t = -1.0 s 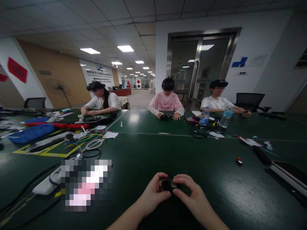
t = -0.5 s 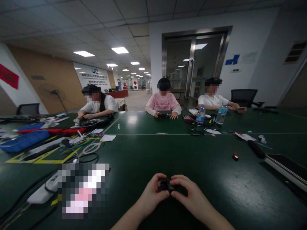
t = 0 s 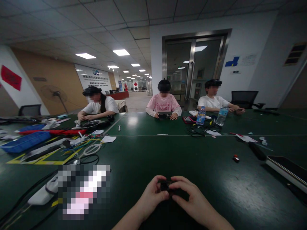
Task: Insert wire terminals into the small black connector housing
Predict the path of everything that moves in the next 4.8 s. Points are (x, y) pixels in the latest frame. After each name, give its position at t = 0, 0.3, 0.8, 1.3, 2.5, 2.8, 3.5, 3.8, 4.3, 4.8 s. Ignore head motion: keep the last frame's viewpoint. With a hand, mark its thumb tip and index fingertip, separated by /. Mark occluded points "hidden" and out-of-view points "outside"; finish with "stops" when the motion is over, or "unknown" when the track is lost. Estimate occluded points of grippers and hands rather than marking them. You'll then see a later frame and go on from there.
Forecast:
left hand: (171, 195)/(166, 180) (170, 194)/(166, 181) (166, 190)/(162, 176) (167, 192)/(168, 183) (169, 196)/(165, 178) (168, 196)/(165, 179) (163, 195)/(164, 179) stops
right hand: (175, 196)/(169, 188) (175, 196)/(169, 187) (175, 194)/(171, 177) (175, 192)/(169, 187) stops

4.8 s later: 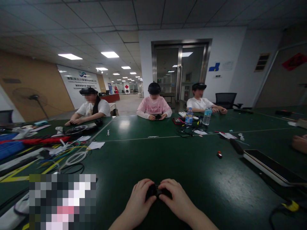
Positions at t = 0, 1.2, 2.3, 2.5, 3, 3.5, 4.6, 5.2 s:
small metal-tipped terminal piece: (159, 192) (170, 175) (181, 169) (181, 169) (180, 170) (177, 172) (165, 183) (159, 193)
right hand: (162, 196)/(158, 190) (171, 179)/(168, 171) (181, 171)/(179, 166) (181, 171)/(180, 166) (179, 172)/(178, 167) (175, 174)/(173, 169) (167, 187)/(164, 180) (163, 200)/(156, 191)

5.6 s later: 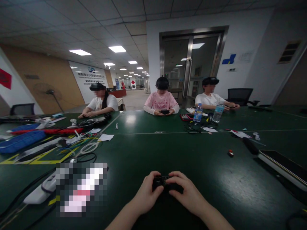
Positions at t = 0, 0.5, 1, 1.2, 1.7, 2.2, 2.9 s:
left hand: (162, 187)/(161, 176) (166, 190)/(165, 177) (167, 191)/(166, 180) (166, 191)/(166, 181) (166, 190)/(167, 181) (165, 190)/(164, 173) (166, 193)/(164, 176)

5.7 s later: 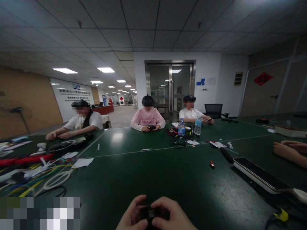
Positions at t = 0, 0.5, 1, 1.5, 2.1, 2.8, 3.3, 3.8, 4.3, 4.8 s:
small black connector housing: (152, 215) (150, 209) (150, 205) (151, 212) stops
small metal-tipped terminal piece: (151, 213) (151, 209) (153, 204) (153, 210) (153, 209) (153, 212) (158, 199) (168, 188) (170, 186) (167, 189)
left hand: (144, 222)/(147, 201) (148, 220)/(148, 203) (150, 215)/(152, 201) (148, 222)/(153, 207) (148, 220)/(152, 202) (148, 223)/(150, 208) stops
right hand: (153, 225)/(149, 210) (155, 216)/(152, 204) (156, 210)/(151, 200) (158, 218)/(153, 203) (157, 215)/(153, 207) (156, 218)/(152, 210) (159, 204)/(157, 197) (168, 191)/(167, 184) (170, 189)/(170, 182) (166, 193)/(166, 186)

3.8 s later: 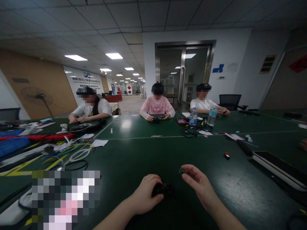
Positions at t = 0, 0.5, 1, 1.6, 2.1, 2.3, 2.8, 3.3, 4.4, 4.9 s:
small metal-tipped terminal piece: (182, 171) (184, 170) (180, 172) (170, 184) (166, 190) (166, 192) (166, 190) hidden hidden hidden
left hand: (161, 198)/(163, 187) (160, 199)/(163, 187) (160, 199)/(163, 187) (161, 200)/(163, 187) (161, 198)/(164, 187) (161, 199)/(164, 187) (161, 198)/(163, 187) (162, 198)/(163, 187) (160, 192)/(167, 183) (161, 191)/(167, 182)
right hand: (182, 174)/(180, 168) (184, 173)/(183, 166) (181, 176)/(179, 169) (171, 187)/(168, 180) (169, 195)/(164, 188) (169, 197)/(163, 190) (172, 199)/(164, 188) (171, 195)/(163, 191) (170, 192)/(164, 188) (171, 191)/(167, 186)

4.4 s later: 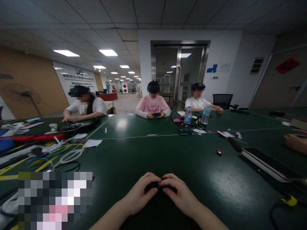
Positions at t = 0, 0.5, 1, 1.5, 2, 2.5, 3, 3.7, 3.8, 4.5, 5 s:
left hand: (155, 190)/(161, 181) (156, 189)/(162, 180) (156, 189)/(161, 182) (155, 190)/(157, 172) (156, 189)/(161, 186) (156, 189)/(162, 185) (156, 189)/(163, 185) (156, 189)/(163, 186) (156, 190)/(163, 187) (157, 189)/(162, 185) (157, 190)/(161, 182)

